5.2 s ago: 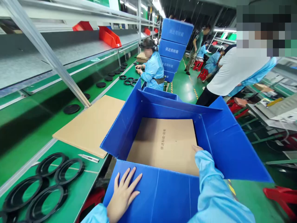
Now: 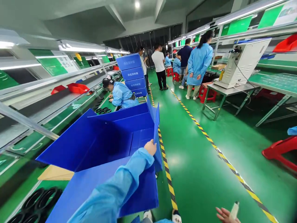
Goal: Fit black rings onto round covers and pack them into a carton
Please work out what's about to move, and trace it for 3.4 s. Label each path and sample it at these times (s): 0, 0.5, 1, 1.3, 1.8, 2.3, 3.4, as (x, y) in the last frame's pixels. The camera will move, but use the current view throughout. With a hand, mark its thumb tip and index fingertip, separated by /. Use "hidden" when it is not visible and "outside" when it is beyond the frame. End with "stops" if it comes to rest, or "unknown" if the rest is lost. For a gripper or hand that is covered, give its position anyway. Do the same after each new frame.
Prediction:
blue corrugated plastic box: (110, 143) (127, 129) (119, 136) (116, 138) (109, 139) (107, 141) (123, 130)
white utility knife: (214, 168) (196, 146) (140, 124) (119, 121) (118, 107) (116, 106) (155, 134)

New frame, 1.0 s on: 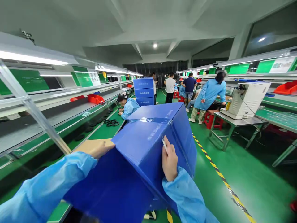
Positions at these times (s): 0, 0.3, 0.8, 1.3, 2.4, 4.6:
blue corrugated plastic box: (142, 155) (140, 157) (130, 157) (131, 159) (138, 148) (130, 143)
white utility knife: (165, 145) (144, 139) (143, 124) (141, 123) (170, 157) (183, 194)
left hand: (119, 140)/(113, 138) (127, 138)/(129, 132) (113, 140)/(119, 132) (113, 141)/(118, 134) (99, 144)/(97, 139) (99, 146)/(88, 141)
right hand: (163, 147)/(163, 137) (141, 141)/(140, 133) (146, 127)/(144, 122) (148, 129)/(142, 120) (179, 163)/(169, 156) (185, 196)/(180, 191)

